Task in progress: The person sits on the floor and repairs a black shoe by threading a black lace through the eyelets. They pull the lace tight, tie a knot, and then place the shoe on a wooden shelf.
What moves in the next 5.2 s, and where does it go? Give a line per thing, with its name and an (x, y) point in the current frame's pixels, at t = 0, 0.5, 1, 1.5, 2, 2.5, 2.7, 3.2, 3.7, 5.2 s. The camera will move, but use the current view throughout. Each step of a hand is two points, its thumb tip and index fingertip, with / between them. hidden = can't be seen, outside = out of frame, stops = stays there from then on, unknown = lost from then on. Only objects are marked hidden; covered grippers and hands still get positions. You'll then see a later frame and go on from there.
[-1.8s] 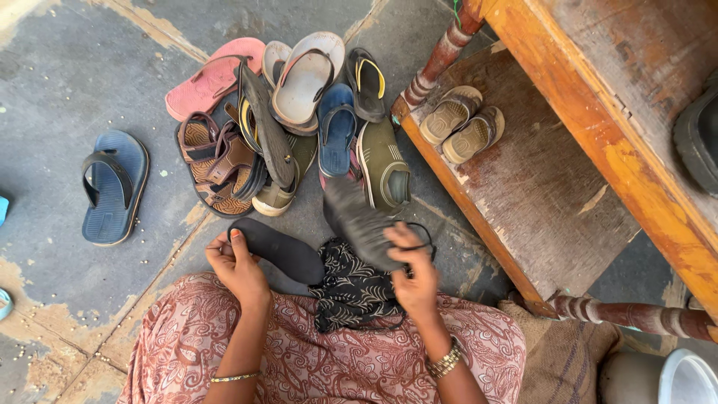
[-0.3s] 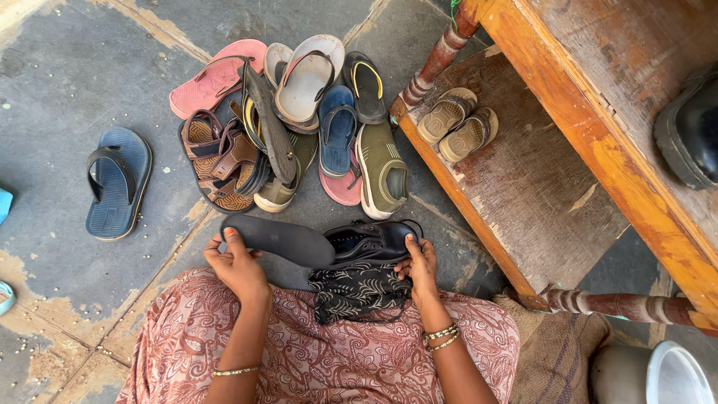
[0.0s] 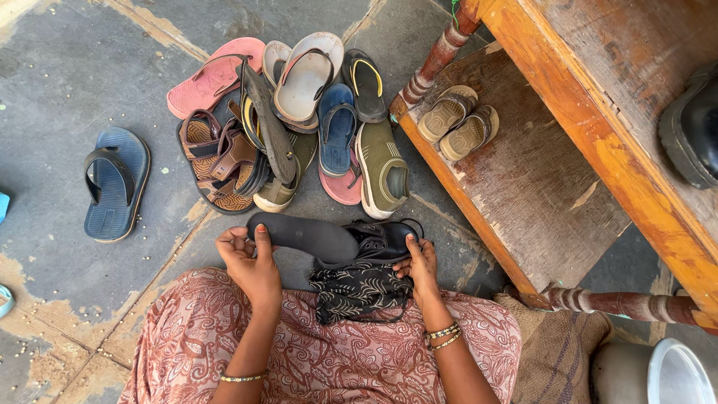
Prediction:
black insole: (303, 236) (314, 231) (322, 236) (335, 242) (338, 245) (345, 244) (350, 243) (353, 244) (352, 240) hidden
left hand: (259, 228)/(245, 232) (298, 234)/(286, 222) (325, 246)/(323, 225) (332, 255)/(331, 231) (343, 254)/(337, 234) (346, 251)/(342, 230) (324, 241)/(299, 211) (330, 244)/(325, 229) (330, 239)/(329, 199) (337, 227)/(331, 230)
right hand: (410, 235)/(409, 242) (407, 238)/(422, 228) (362, 262)/(374, 242) (366, 261)/(368, 244) (364, 262)/(370, 240) (355, 264)/(369, 244) (355, 264)/(370, 248) (397, 242)/(399, 230) (359, 264)/(365, 236) (381, 270)/(399, 227)

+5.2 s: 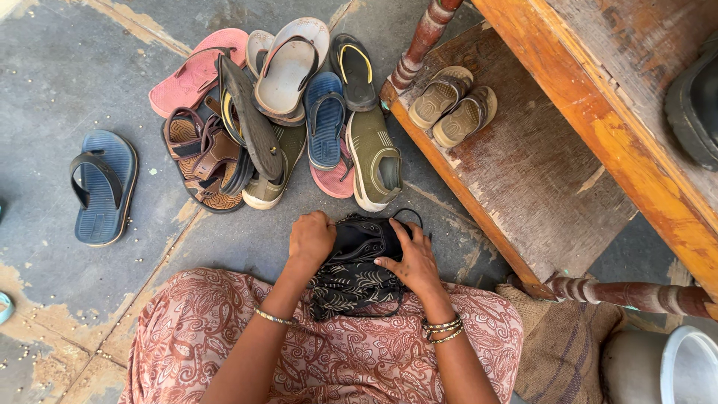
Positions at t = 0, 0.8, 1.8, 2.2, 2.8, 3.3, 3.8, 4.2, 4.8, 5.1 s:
left hand: (330, 222)/(324, 225) (351, 233)/(340, 227) (344, 234)/(340, 232) (329, 234)/(319, 237) (329, 240)/(321, 234) (316, 242)/(307, 236) (320, 244)/(299, 231) (331, 262)/(329, 249) (348, 266)/(328, 235) (341, 260)/(333, 229)
right hand: (374, 265)/(392, 220) (377, 265)/(392, 221) (376, 265)/(391, 220) (374, 264)/(389, 221) (375, 265)/(391, 222) (388, 257)/(393, 217) (397, 232)/(400, 224) (394, 238)/(395, 227) (382, 250)/(385, 243) (379, 254)/(383, 246)

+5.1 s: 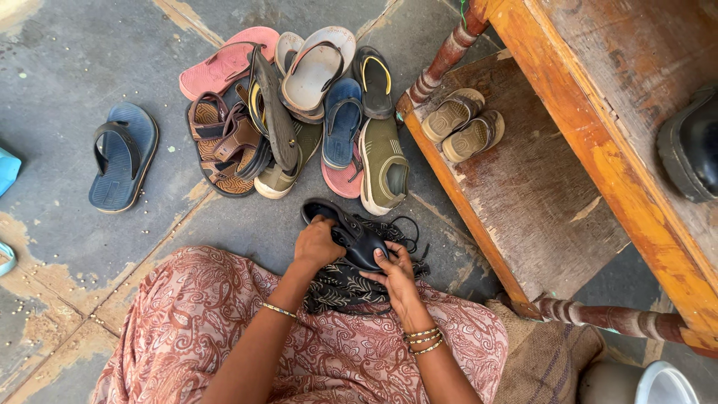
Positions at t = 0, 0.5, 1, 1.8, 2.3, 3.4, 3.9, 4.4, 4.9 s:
black leather shoe: (348, 235) (338, 231) (339, 228) (340, 231) (338, 231) (354, 213) (355, 234) (332, 226) (328, 226)
left hand: (341, 251)/(337, 222) (326, 251)/(326, 228) (318, 233)/(327, 218) (338, 231)/(337, 227) (319, 215)/(316, 205) (301, 218)/(276, 195) (318, 231)/(308, 214) (324, 235)/(308, 210) (326, 244)/(315, 210)
right hand: (378, 250)/(382, 244) (365, 257)/(372, 245) (367, 251)/(373, 243) (368, 250)/(372, 242) (368, 250)/(372, 241) (391, 240)/(389, 227) (410, 233)/(403, 231) (353, 261)/(362, 257) (380, 241)/(391, 222)

